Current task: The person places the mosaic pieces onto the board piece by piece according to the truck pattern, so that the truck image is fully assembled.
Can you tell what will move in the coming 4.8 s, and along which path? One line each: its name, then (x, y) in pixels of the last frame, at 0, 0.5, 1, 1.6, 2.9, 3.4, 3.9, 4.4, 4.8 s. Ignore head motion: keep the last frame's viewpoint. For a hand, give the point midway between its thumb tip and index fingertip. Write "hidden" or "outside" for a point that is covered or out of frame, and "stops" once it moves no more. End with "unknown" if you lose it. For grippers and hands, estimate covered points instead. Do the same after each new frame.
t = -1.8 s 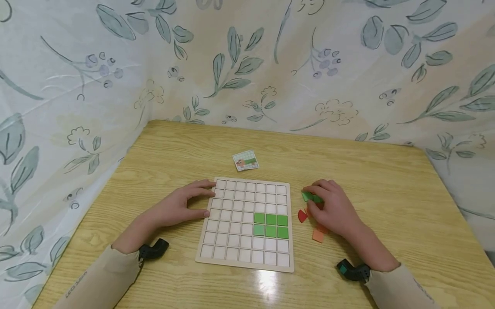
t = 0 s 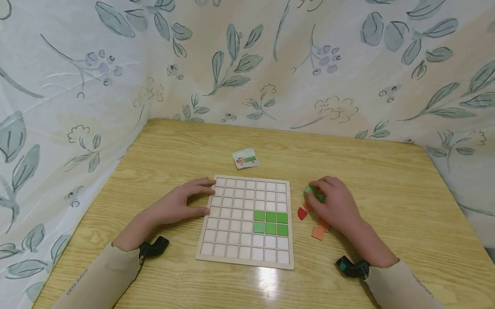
light green square tile: (309, 190) (291, 197) (260, 209) (248, 213) stops
right hand: (311, 191) (291, 198) (259, 210) (246, 217) (256, 216) (273, 208) (308, 202) (320, 199) (323, 198)

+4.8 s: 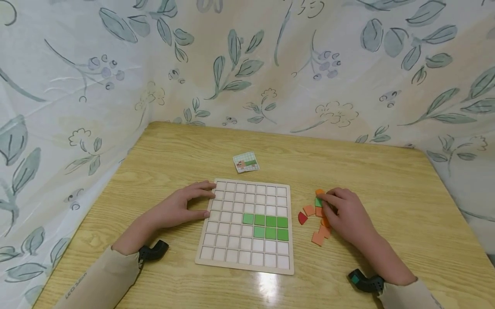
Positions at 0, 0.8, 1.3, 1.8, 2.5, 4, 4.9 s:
light green square tile: (319, 203) (321, 201) (323, 200) (320, 199) (284, 209) (246, 230) (245, 232)
right hand: (323, 202) (324, 202) (326, 202) (324, 203) (287, 212) (247, 233) (247, 234)

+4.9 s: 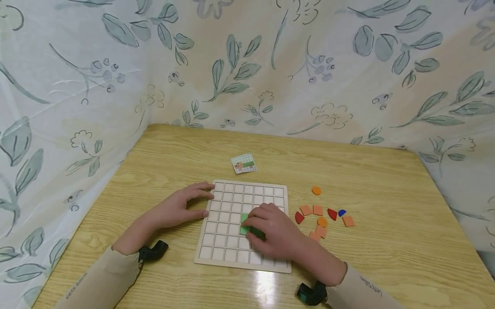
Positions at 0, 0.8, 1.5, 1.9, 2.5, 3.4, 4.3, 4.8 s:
orange square tile: (306, 210) (306, 210) (306, 210) (306, 210) (305, 210) (305, 209) (285, 207) (252, 211)
right hand: (246, 232) (252, 227) (249, 236) (254, 231) (291, 212) (306, 212) (285, 209) (252, 212)

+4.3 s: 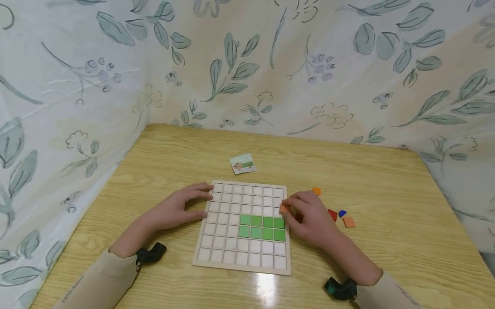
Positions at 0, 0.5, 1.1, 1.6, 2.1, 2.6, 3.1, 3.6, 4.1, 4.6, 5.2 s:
orange square tile: (285, 209) (252, 213) (237, 207) stops
right hand: (285, 211) (251, 214) (235, 208) (234, 208) (235, 208) (237, 209) (247, 206) (278, 202) (312, 207) (315, 210) (310, 208)

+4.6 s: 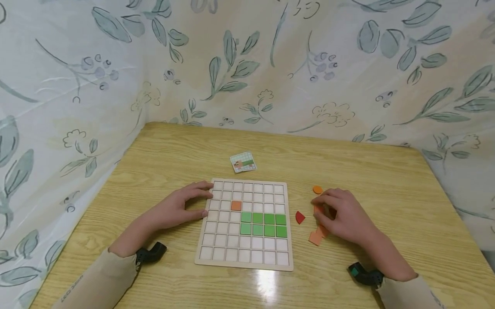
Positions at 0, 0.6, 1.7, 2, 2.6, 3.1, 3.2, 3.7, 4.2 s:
orange square tile: (318, 209) (314, 204) (243, 198) (238, 203) (235, 216) stops
right hand: (316, 209) (311, 207) (241, 200) (235, 208) (232, 220) (232, 222) (233, 223) (251, 222) (279, 222)

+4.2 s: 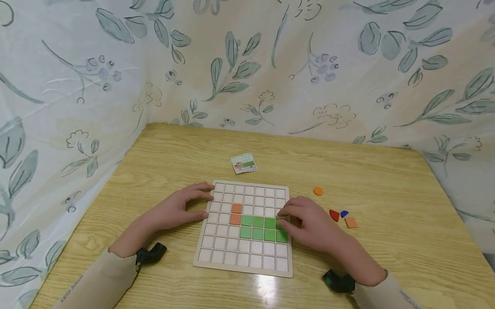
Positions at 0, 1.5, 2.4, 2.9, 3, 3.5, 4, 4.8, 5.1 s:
orange square tile: hidden (314, 233) (305, 232) (284, 234) (274, 234) (241, 231) (236, 231) stops
right hand: (279, 223) (312, 235) (306, 234) (285, 236) (275, 237) (241, 233) (235, 234) stops

